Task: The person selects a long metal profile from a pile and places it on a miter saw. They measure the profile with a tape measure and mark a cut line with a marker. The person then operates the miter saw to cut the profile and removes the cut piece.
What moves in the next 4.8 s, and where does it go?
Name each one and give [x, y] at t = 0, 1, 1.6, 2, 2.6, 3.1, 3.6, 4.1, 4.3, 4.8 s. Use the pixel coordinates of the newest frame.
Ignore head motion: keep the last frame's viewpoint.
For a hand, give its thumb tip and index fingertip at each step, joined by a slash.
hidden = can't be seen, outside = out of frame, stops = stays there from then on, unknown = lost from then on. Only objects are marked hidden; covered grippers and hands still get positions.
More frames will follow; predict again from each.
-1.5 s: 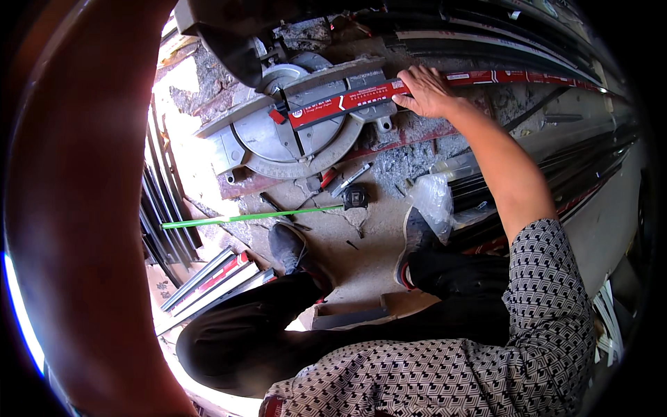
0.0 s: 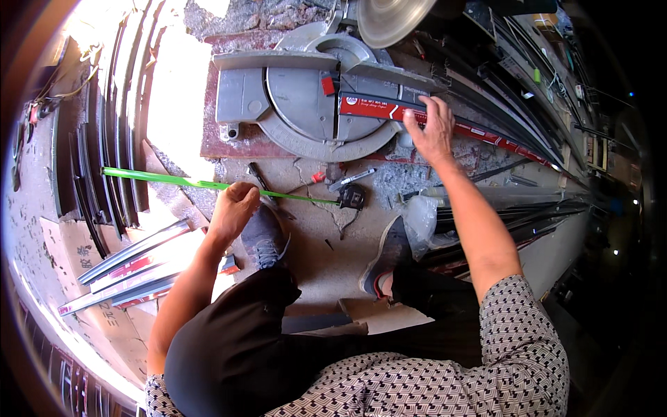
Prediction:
long metal profile with red film: [438, 120] [452, 120] [452, 120] [452, 120] [444, 117] [446, 116] [448, 117] [458, 119] [462, 118] [464, 120]
small red profile offcut: [328, 85] [313, 102] hidden hidden hidden hidden hidden hidden hidden hidden
left hand: [256, 189]/[260, 196] [254, 200]/[258, 207] [255, 201]/[258, 208] [251, 205]/[252, 217] [250, 206]/[251, 217] [249, 206]/[251, 219] [251, 204]/[253, 214] [263, 190]/[266, 195] [268, 186]/[270, 190] [283, 176]/[285, 181]
right hand: [404, 114]/[421, 97] [311, 115]/[323, 107] [519, 47]/[515, 51] [458, 124]/[451, 135] [467, 114]/[462, 123] [469, 113]/[465, 123] [470, 113]/[466, 122] [480, 118]/[476, 118] [483, 117]/[479, 116] [488, 119]/[483, 117]

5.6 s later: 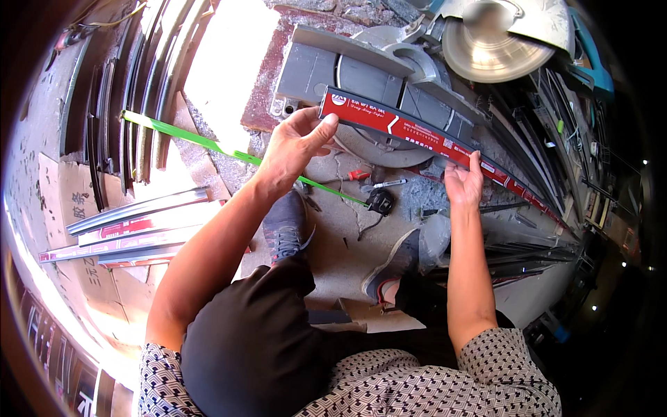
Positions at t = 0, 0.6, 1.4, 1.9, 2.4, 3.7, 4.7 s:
long metal profile with red film: [443, 143] [442, 144] [442, 146] [412, 133] [394, 126] [420, 120] [383, 105]
left hand: [336, 119]/[334, 116] [333, 108]/[340, 108] [268, 95]/[273, 96] [267, 87]/[277, 88] [274, 86]/[281, 87] [125, 75]/[134, 68] [220, 65]/[225, 63]
right hand: [478, 149]/[470, 145] [478, 150]/[470, 145] [425, 129]/[414, 131] [423, 130]/[417, 130] [430, 133]/[420, 128] [488, 153]/[485, 151] [468, 149]/[459, 149]

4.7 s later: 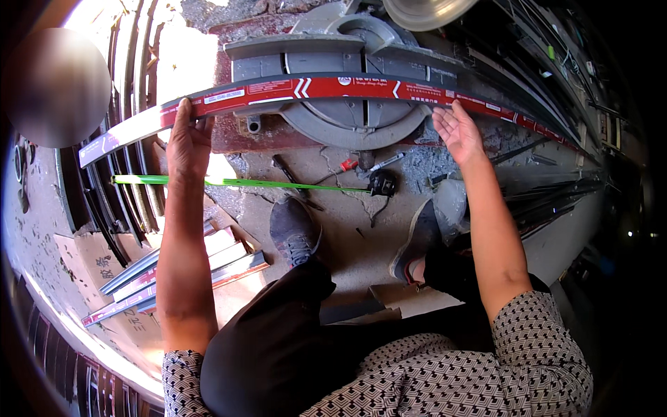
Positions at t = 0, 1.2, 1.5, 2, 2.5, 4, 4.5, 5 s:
long metal profile with red film: [349, 87] [311, 89] [302, 89] [297, 89] [297, 85] [349, 81] [364, 79] [364, 79]
black tape measure with green blade: [381, 183] [385, 200] [393, 203] [402, 164] [413, 115] [406, 98] [401, 96] [400, 95]
left hand: [183, 106]/[187, 102] [189, 100]/[198, 97] [191, 100]/[201, 96] [211, 103]/[223, 121] [250, 116]/[231, 72] [238, 111]/[230, 74] [232, 112]/[225, 71] [259, 132]/[269, 84]
right hand: [453, 102]/[444, 104] [381, 208]/[385, 189] [390, 209]/[393, 191] [405, 166]/[401, 144] [414, 117]/[411, 94] [408, 110]/[406, 83] [403, 106]/[402, 83] [400, 103]/[397, 80]

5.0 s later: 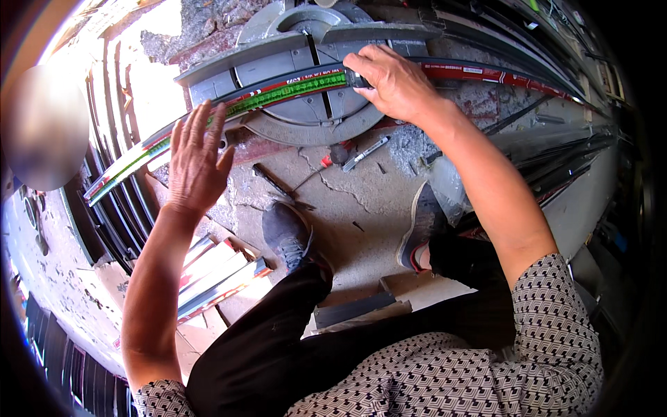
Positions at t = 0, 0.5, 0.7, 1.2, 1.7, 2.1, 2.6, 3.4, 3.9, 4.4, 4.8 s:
white marker pen: [368, 152] [368, 152] [368, 152] [368, 152] [368, 152] [366, 152] [385, 141] [349, 61] [336, 71] stops
left hand: [228, 147]/[224, 102] [319, 129]/[313, 80] [323, 126]/[313, 80] [324, 127]/[312, 80] [332, 126]/[312, 79] unknown
right hand: [362, 86]/[350, 64] [361, 86]/[350, 63] [362, 87]/[351, 65] [362, 88]/[353, 64] [386, 102]/[401, 75] [368, 149]/[375, 157] [382, 136]/[385, 145] [338, 70]/[340, 58] [329, 80]/[324, 66] stops

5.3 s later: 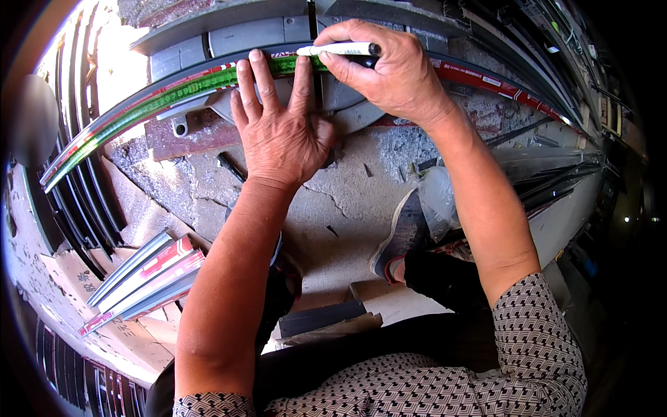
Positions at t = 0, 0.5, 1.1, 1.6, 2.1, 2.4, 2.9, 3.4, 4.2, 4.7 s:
black tape measure with green blade: [361, 63] [361, 63] [361, 63] [348, 67] [339, 129] [355, 170] [355, 179] [362, 187] stops
white marker pen: [339, 49] [339, 48] [358, 50] [358, 34] [347, 97] [366, 143] [359, 156] [370, 172] [403, 202] [392, 172]
right hand: [327, 60]/[325, 42] [328, 58]/[324, 42] [345, 61]/[338, 37] [354, 88]/[356, 58] [349, 156]/[354, 127] [365, 188]/[372, 160] [360, 199]/[364, 178] [370, 202]/[375, 185] [465, 264]/[431, 253] [436, 206]/[409, 204]

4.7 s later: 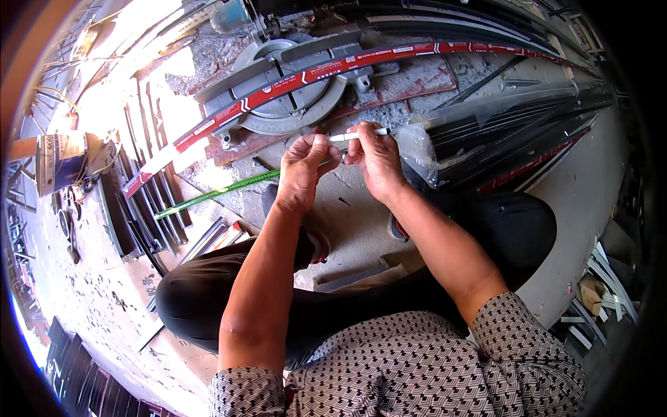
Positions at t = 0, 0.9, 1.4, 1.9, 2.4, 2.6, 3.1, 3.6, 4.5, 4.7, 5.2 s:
long metal profile with red film: [313, 74] [301, 82] [303, 85] [306, 85] [313, 77] [316, 74] [313, 74] [318, 71] [312, 73] [312, 74] [319, 70]
left hand: [319, 137]/[327, 143] [197, 151]/[187, 124] [191, 143]/[190, 139] [190, 142]/[189, 140] [195, 133]/[195, 129] [199, 129]/[198, 123] [200, 126]/[199, 119] [197, 127]/[198, 117] [210, 128]/[201, 100] [210, 132]/[200, 103] [208, 136]/[203, 114]
right hand: [362, 123]/[351, 133] [399, 75]/[399, 52] [406, 67]/[392, 50] [407, 68]/[394, 52] [415, 64]/[402, 48] [417, 60]/[404, 45] stops

